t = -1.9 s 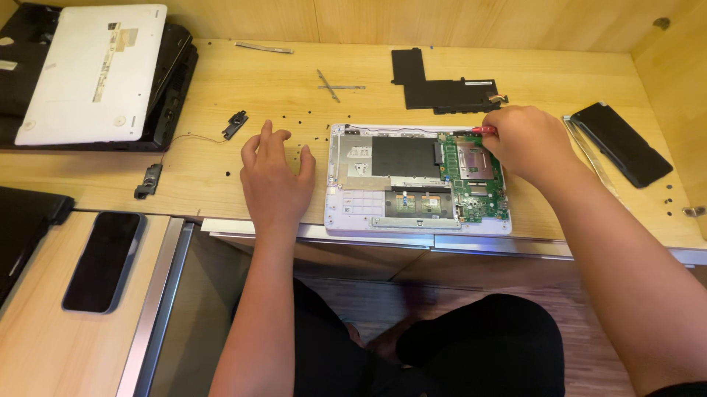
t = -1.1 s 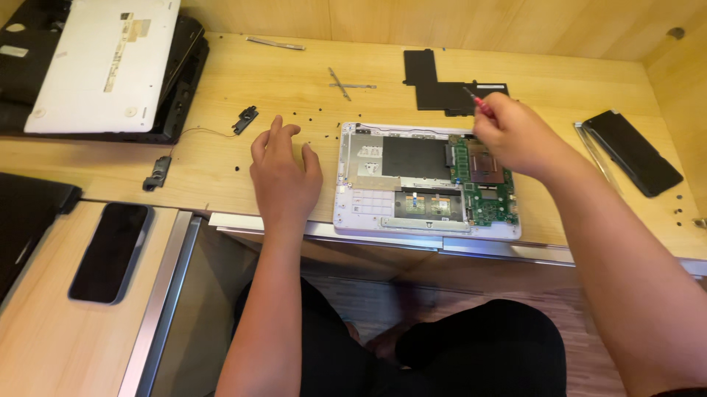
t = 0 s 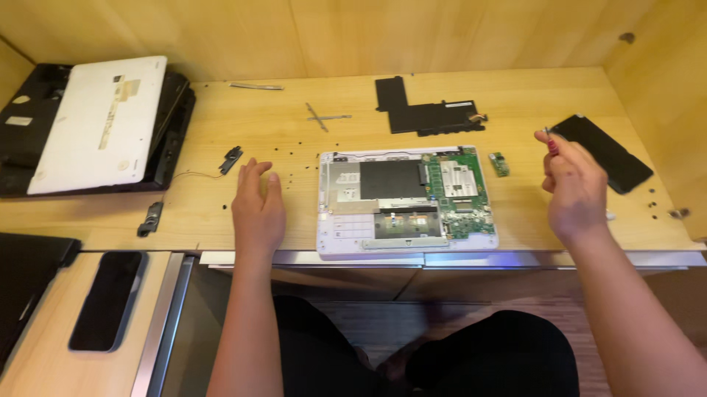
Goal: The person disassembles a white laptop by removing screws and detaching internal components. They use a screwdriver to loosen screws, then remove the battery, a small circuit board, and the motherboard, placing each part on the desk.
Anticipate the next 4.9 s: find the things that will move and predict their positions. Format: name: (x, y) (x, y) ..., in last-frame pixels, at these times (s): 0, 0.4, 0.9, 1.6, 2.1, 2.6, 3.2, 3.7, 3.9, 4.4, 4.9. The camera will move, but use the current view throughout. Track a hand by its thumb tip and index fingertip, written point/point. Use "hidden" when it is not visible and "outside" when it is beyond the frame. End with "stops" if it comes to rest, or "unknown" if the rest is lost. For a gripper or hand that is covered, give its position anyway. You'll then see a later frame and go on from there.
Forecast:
red screwdriver: (552, 146) (528, 190) (495, 229) (481, 260) (487, 266) (488, 274) (492, 256) (490, 264) (507, 235) (526, 232) (546, 230)
green motherboard: (460, 193) (460, 193) (460, 193) (462, 190) (466, 190) (470, 193) (467, 192) (455, 200) (466, 203) (494, 213) (494, 213)
left hand: (273, 177)/(276, 167) (390, 222)/(375, 180) (401, 252)/(372, 184) (405, 261)/(373, 193) (405, 262)/(376, 198) (405, 262)/(377, 198) (403, 261)/(376, 199) (401, 257)/(378, 197) (399, 263)/(379, 202) (328, 164)/(328, 147) (335, 149)/(341, 147)
right hand: (555, 159)/(535, 143) (495, 197)/(504, 180) (481, 235)/(481, 215) (477, 223)/(486, 229) (484, 221)/(483, 224) (483, 223)/(486, 229) (495, 220)/(484, 211) (480, 219)/(479, 218) (482, 236)/(489, 201) (505, 217)/(522, 185) (499, 217)/(511, 194)

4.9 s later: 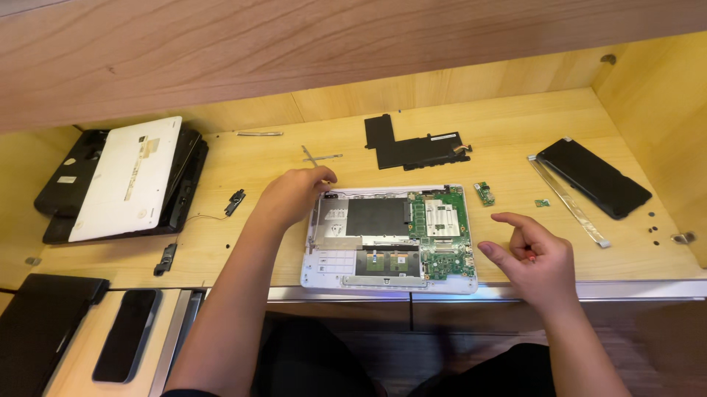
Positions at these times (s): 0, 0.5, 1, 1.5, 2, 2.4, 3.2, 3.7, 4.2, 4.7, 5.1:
red screwdriver: (531, 256) (527, 257) (528, 253) (520, 220) (435, 142) (438, 152) (595, 157) (549, 229) (546, 228) (544, 231) (497, 228)
open white laptop chassis: (390, 238) (390, 238) (394, 237) (391, 245) (393, 244) (391, 245) (419, 228) (414, 217) stops
green motherboard: (441, 230) (441, 230) (441, 230) (441, 230) (441, 230) (441, 230) (441, 230) (441, 230) (447, 268) (435, 269) (430, 266)
black L-shaped battery: (411, 149) (411, 149) (411, 149) (411, 149) (411, 149) (416, 147) (584, 153) stops
left hand: (324, 186)/(331, 183) (325, 188)/(327, 190) (470, 295)/(412, 217) (458, 312)/(422, 239) (459, 312)/(421, 240) (458, 314)/(421, 240) (466, 326)/(449, 244) (416, 309)/(390, 255) (420, 296)/(393, 248) (404, 296)/(387, 251) (401, 300)/(383, 250)
right hand: (484, 244)/(494, 221) (488, 236)/(494, 222) (500, 224)/(499, 221) (496, 205)/(496, 197) (432, 166)/(434, 129) (436, 174)/(439, 143) (565, 176)/(610, 171) (525, 211)/(541, 205) (528, 212)/(539, 210) (525, 216)/(532, 211) (485, 240)/(483, 232)

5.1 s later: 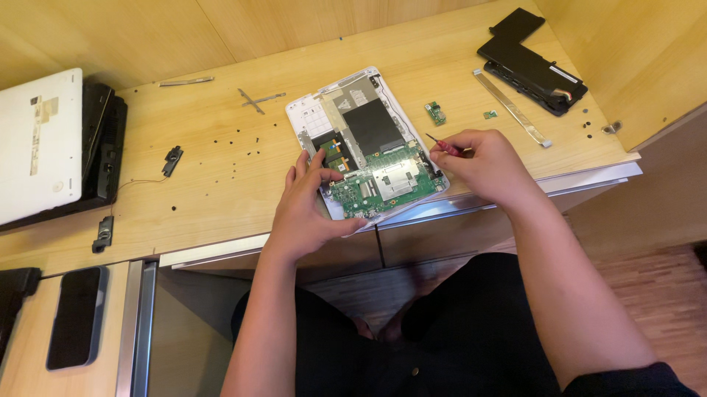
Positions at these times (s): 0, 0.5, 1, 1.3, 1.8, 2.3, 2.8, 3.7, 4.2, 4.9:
red screwdriver: (447, 147) (436, 133) (449, 130) (457, 124) (457, 126) (453, 134) (457, 152) (445, 172) (441, 174) (465, 134)
open white laptop chassis: (366, 146) (364, 148) (364, 148) (364, 148) (364, 148) (364, 148) (364, 148) (362, 145) (357, 149) (370, 162)
green motherboard: (383, 184) (376, 189) (375, 190) (380, 185) (385, 179) (390, 173) (390, 180) (386, 186) (382, 186) (360, 170)
left hand: (362, 230)/(339, 185) (364, 202)/(342, 191) (364, 197)/(343, 191) (355, 181)/(346, 184) (340, 171)/(334, 167) (340, 170)/(334, 165) (338, 164)/(340, 168) (388, 231)/(365, 172) (367, 215)/(356, 202) (306, 216)/(335, 205)
right hand: (437, 160)/(435, 153) (419, 158)/(421, 156) (431, 147)/(433, 147) (438, 144)/(440, 144) (440, 144)/(441, 146) (437, 147)/(438, 153) (446, 174)/(442, 153) (447, 168)/(442, 165) (439, 167)/(438, 164) (453, 125)/(450, 130)

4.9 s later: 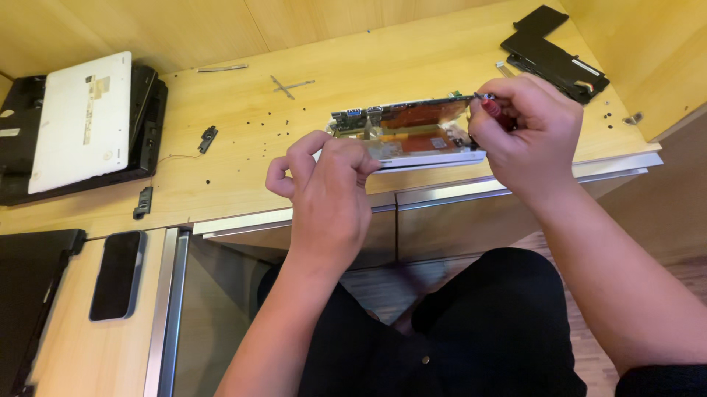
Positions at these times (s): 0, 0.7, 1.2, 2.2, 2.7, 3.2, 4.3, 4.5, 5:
red screwdriver: (493, 108) (509, 140) (516, 149) (472, 236) (492, 214) (453, 161) (456, 176) stops
open white laptop chassis: (400, 135) (404, 134) (412, 135) (410, 160) (412, 148) stops
green motherboard: (403, 114) (418, 115) (428, 123) (414, 198) (412, 188) stops
left hand: (339, 179)/(368, 167) (363, 143)/(387, 147) (378, 149)/(379, 151) (384, 226)/(380, 186) (386, 200)/(387, 188) (384, 191)/(383, 172) (395, 193)/(380, 169) stops
right hand: (481, 100)/(478, 104) (494, 106)/(489, 114) (494, 107)/(489, 120) (481, 216)/(460, 207) (471, 215)/(462, 187) (434, 177)/(435, 148) (440, 193)/(452, 148) stops

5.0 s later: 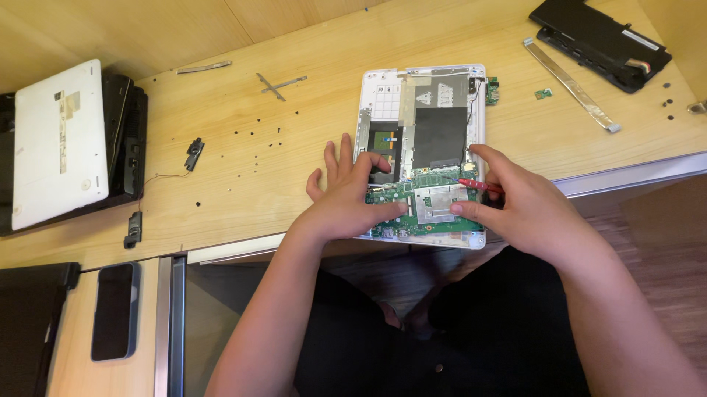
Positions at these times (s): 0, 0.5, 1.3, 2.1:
left hand: (404, 210)/(387, 181) (400, 207)/(391, 196) (400, 196)/(389, 207) (402, 256)/(385, 187)
right hand: (456, 208)/(471, 148) (457, 207)/(474, 146) (455, 202)/(480, 145) (451, 240)/(468, 152)

